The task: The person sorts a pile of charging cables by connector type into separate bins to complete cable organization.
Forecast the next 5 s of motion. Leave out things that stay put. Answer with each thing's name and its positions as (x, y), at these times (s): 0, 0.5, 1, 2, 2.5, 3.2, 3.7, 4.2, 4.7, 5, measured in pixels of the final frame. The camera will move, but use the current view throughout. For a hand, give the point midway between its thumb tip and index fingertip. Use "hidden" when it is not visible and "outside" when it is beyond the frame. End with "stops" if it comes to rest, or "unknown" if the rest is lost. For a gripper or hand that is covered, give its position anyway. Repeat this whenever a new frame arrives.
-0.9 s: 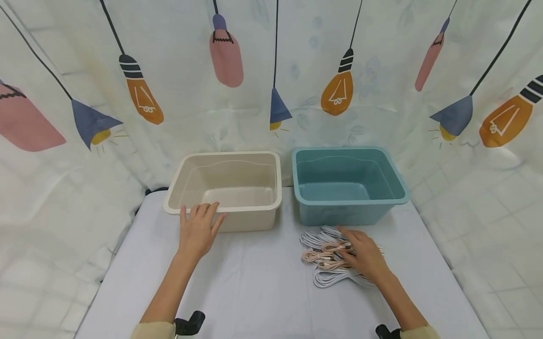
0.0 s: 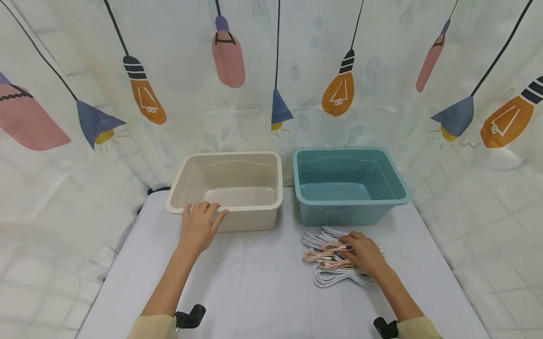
coiled pink charging cable: (336, 247) (337, 246) (334, 243) (324, 229) (318, 220) (312, 207) (304, 197) (296, 186) (287, 180) (279, 176)
right hand: (333, 250) (334, 251) (330, 247) (321, 236) (315, 224) (309, 212) (301, 200) (293, 192) (283, 184) (275, 180)

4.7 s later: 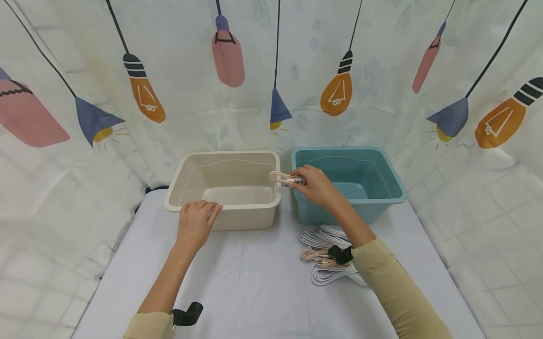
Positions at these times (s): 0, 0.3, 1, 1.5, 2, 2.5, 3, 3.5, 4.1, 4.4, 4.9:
coiled pink charging cable: (286, 178) (278, 174) (269, 168) (264, 166) (234, 194) stops
right hand: (282, 183) (274, 179) (263, 172) (259, 170) (257, 166) (265, 171) (272, 177) (279, 188) (292, 202) (297, 210) (304, 222)

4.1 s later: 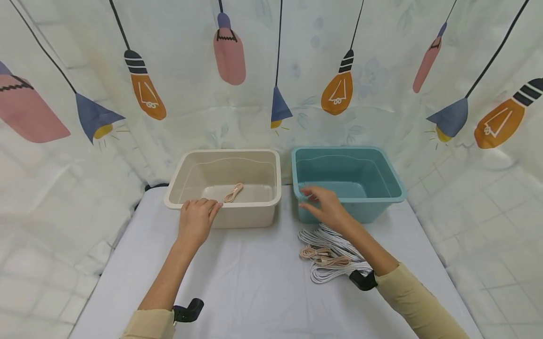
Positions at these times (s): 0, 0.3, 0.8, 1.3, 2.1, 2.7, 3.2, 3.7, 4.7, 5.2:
coiled pink charging cable: (333, 261) (333, 261) (333, 261) (333, 261) (333, 261) (332, 261) (329, 259) (326, 254) (320, 238) (316, 231)
right hand: (292, 200) (297, 208) (304, 221) (315, 234) (323, 255) (325, 264) (323, 262) (322, 256) (317, 240) (311, 233)

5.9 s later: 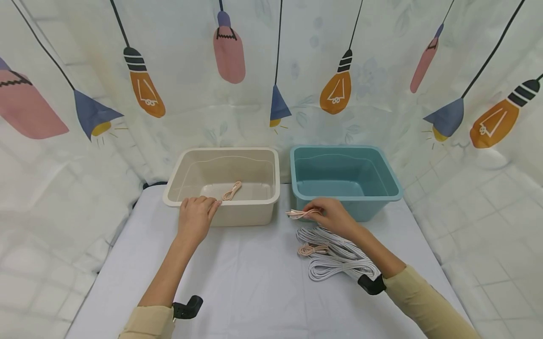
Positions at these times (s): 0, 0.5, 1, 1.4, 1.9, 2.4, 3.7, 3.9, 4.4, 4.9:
coiled pink charging cable: (303, 214) (294, 200) (287, 188) (281, 181) (275, 173) (270, 167) (254, 186) stops
right hand: (296, 217) (286, 204) (279, 191) (273, 183) (267, 175) (260, 169) (257, 166) (260, 167) (270, 177) (275, 187)

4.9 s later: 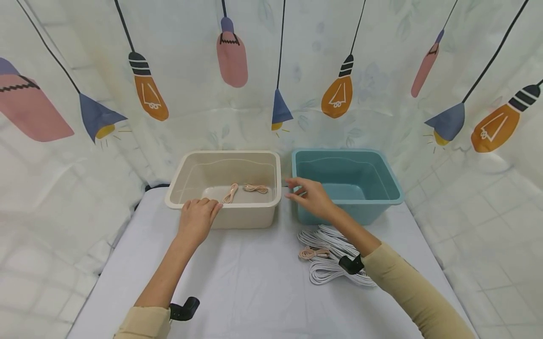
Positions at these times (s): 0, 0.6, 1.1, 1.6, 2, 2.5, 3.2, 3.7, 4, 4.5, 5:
coiled pink charging cable: (313, 253) (313, 253) (313, 253) (313, 253) (313, 253) (313, 253) (311, 245) (308, 236) (305, 229) (297, 212) (287, 196)
right hand: (277, 190) (286, 207) (294, 223) (300, 238) (303, 248) (304, 257) (303, 249) (299, 240) (296, 233) (287, 217) (278, 199)

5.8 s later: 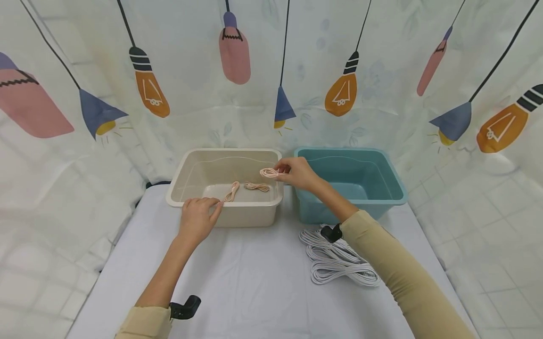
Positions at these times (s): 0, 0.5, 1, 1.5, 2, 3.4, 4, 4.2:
coiled pink charging cable: (274, 172) (269, 163) (262, 158) (257, 195) hidden hidden hidden hidden
left hand: (210, 205) (210, 205) (210, 205) (210, 204) (214, 197) (256, 185) (277, 190) (285, 192)
right hand: (266, 176) (261, 166) (254, 160) (250, 154) (256, 158) (294, 185) (316, 207) (321, 217)

